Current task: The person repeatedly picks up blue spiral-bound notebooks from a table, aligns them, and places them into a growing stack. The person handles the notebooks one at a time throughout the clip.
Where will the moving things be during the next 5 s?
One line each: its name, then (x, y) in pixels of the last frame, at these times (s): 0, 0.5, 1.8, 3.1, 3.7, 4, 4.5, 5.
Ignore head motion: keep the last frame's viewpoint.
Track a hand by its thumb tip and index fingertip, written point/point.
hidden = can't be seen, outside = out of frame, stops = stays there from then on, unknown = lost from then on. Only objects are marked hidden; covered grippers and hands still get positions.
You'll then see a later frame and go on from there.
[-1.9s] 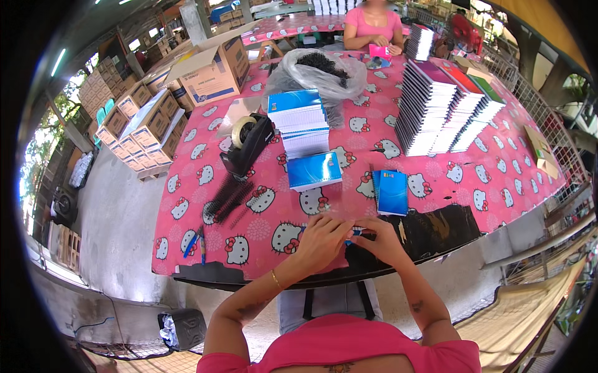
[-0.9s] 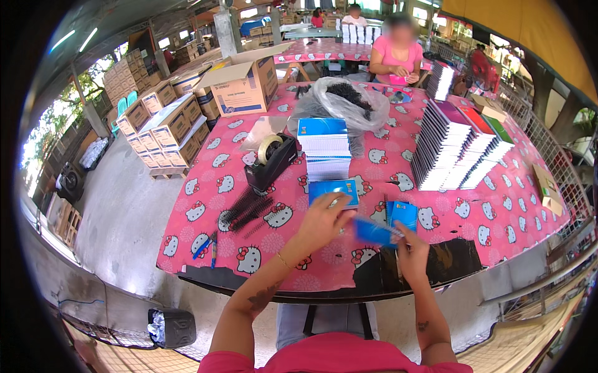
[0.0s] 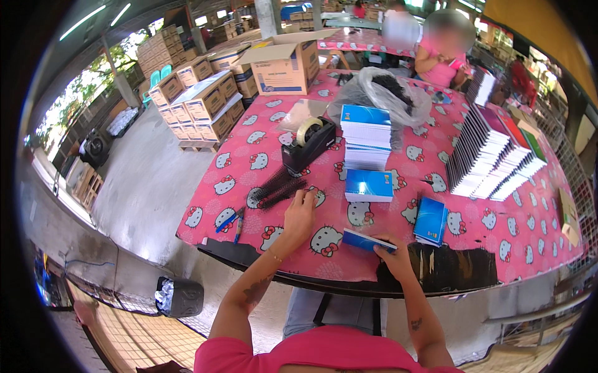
small blue notebook: (368, 242) (368, 242) (374, 248) (374, 249) (365, 245) (364, 247) (366, 256) (371, 253)
black spiral binding coil: (292, 191) (320, 225) (342, 220) (365, 234) (357, 233) hidden hidden hidden
left hand: (317, 202)/(314, 196) (334, 227)/(336, 217) (361, 252)/(356, 231) (379, 288)/(380, 250) (387, 267)/(389, 233) (376, 260)/(382, 243) (381, 257)/(384, 246) (378, 253)/(379, 244)
right hand: (375, 249)/(375, 238) (376, 249)/(373, 238) (381, 249)/(380, 240) (381, 255)/(378, 247) (375, 253)/(373, 247) (373, 261)/(374, 249) (381, 261)/(384, 252) (386, 256)/(389, 246)

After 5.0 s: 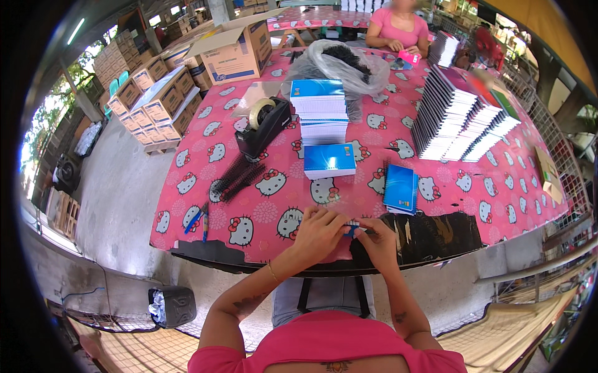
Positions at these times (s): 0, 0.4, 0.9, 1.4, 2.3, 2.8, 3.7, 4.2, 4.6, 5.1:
small blue notebook: (340, 229) (336, 229) (344, 234) (402, 186) stops
small blue notebook: (329, 158) (329, 158) (329, 158) (331, 158) (329, 161) (333, 212) (340, 217) (337, 217) (337, 219) (336, 225)
black spiral binding coil: hidden hidden hidden hidden hidden hidden (244, 177) (283, 208) (286, 212) (286, 212)
left hand: (347, 229)/(346, 219) (348, 227)/(347, 218) (341, 229)/(342, 217) (324, 178)/(331, 166) (325, 182)/(332, 166) (319, 214)/(328, 196) (255, 182)/(250, 176) (287, 205)/(288, 193) (302, 216)/(303, 206) (310, 220)/(308, 211)
right hand: (357, 230)/(358, 220) (356, 232)/(356, 221) (359, 221)/(364, 215) (411, 189)/(422, 172) (344, 178)/(344, 170) (342, 214)/(348, 198) (349, 219)/(347, 209) (344, 223)/(342, 215) (345, 224)/(342, 215) (346, 228)/(342, 218)

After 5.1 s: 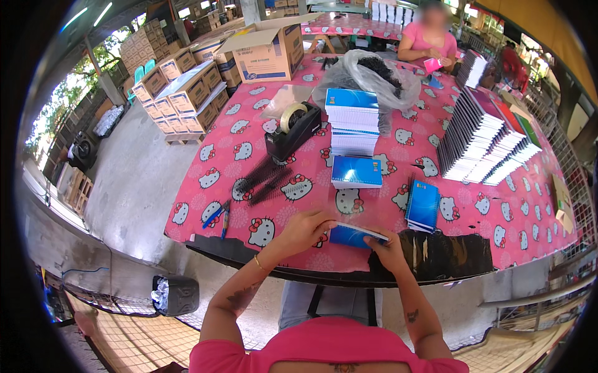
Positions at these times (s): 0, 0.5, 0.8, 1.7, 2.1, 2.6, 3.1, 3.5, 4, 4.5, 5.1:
small blue notebook: (357, 237) (361, 237) (358, 238) (365, 239) (360, 240) (355, 238) (366, 242) (364, 242) (366, 240) (423, 201) (423, 202)
small blue notebook: (357, 170) (357, 170) (357, 170) (357, 170) (357, 170) (357, 170) (357, 170) (357, 170) (357, 170) (356, 171) (359, 238)
black spiral binding coil: (310, 219) (311, 214) (318, 216) (349, 220) (354, 230) (354, 230) hidden hidden hidden (407, 196) (408, 199)
left hand: (333, 230)/(332, 220) (347, 246)/(341, 216) (340, 238)/(337, 207) (361, 248)/(355, 210) (369, 264)/(368, 225) (370, 265)/(371, 236) (370, 245)/(373, 236) (369, 245)/(368, 233) (364, 242)/(375, 230) (340, 189)/(350, 177) (347, 235)/(348, 218)
right hand: (366, 241)/(363, 231) (366, 238)/(364, 229) (365, 239)/(364, 229) (363, 243)/(363, 232) (366, 243)/(364, 229) (363, 245)/(361, 232) (374, 247)/(377, 232) (382, 243)/(382, 239) (385, 237)/(389, 231) (407, 225)/(417, 202) (368, 238)/(376, 232)

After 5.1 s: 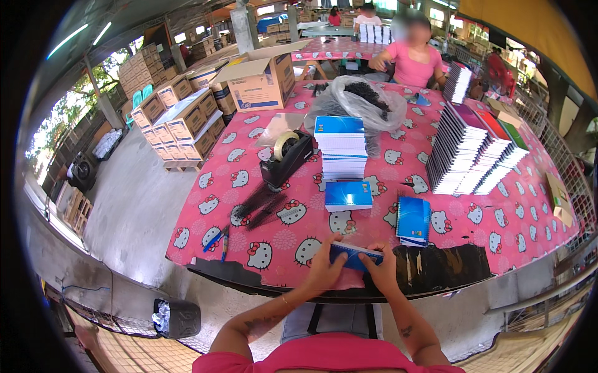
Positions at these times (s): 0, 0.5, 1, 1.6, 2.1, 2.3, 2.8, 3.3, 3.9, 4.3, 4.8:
black spiral binding coil: hidden (269, 210) (301, 240) (305, 236) (324, 229) (332, 230) hidden hidden (341, 248) hidden hidden
left hand: (341, 254)/(342, 238) (290, 213)/(289, 204) (314, 243)/(318, 233) (321, 243)/(320, 236) (346, 271)/(342, 242) (349, 264)/(344, 230) (359, 264)/(351, 228) (367, 273)/(361, 238) (364, 284)/(360, 254) (361, 260)/(362, 252) (358, 263)/(361, 253)
right hand: (362, 256)/(370, 250) (359, 257)/(363, 248) (358, 258)/(355, 247) (359, 259)/(356, 249) (367, 256)/(366, 246) (367, 256)/(365, 247) (364, 259)/(361, 249) (363, 257)/(360, 244) (355, 268)/(352, 260) (360, 266)/(361, 255) (367, 261)/(371, 255)

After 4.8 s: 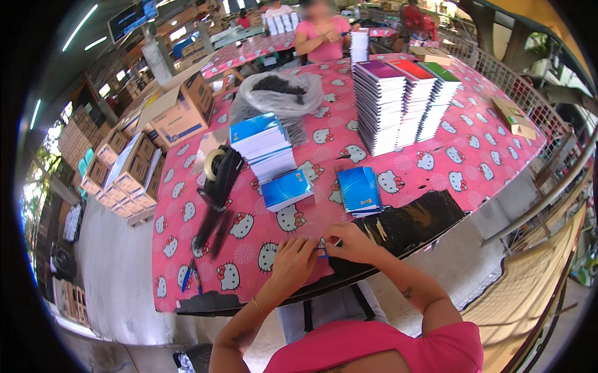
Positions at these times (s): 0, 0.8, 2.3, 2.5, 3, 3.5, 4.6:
small blue notebook: (312, 249) (358, 189) stops
small blue notebook: (286, 188) (304, 206) (311, 238) stops
black spiral binding coil: hidden hidden (236, 229) (240, 229) (237, 232) (265, 248) (263, 241)
left hand: (318, 252)/(316, 242) (292, 218)/(293, 207) (232, 226)/(241, 232) (227, 225)/(238, 230) (230, 228)/(242, 231) (276, 245)/(275, 239) (278, 241)/(276, 234)
right hand: (325, 247)/(327, 239) (336, 215)/(343, 185) (319, 242)/(314, 234) stops

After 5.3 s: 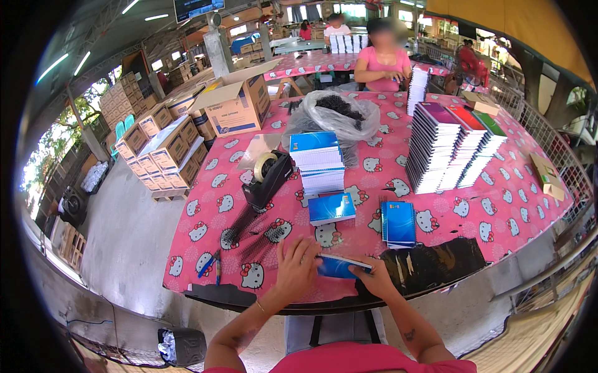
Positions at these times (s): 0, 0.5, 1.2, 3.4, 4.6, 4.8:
small blue notebook: (342, 268) (347, 265) (345, 265) (350, 271) (365, 223) (366, 223)
small blue notebook: (332, 207) (332, 207) (332, 207) (332, 207) (342, 255) (348, 256)
black spiral binding coil: (301, 248) (312, 242) (323, 249) hidden (356, 216) (357, 216)
left hand: (324, 266)/(316, 247) (337, 278)/(325, 249) (345, 279)/(335, 248) (351, 274)/(351, 264) (333, 255)/(338, 247) (338, 257)/(341, 249)
right hand: (351, 267)/(347, 257) (349, 263)/(346, 252) (346, 268)/(343, 260) (363, 265)/(365, 260) (375, 245)/(385, 228) (372, 222)/(383, 206)

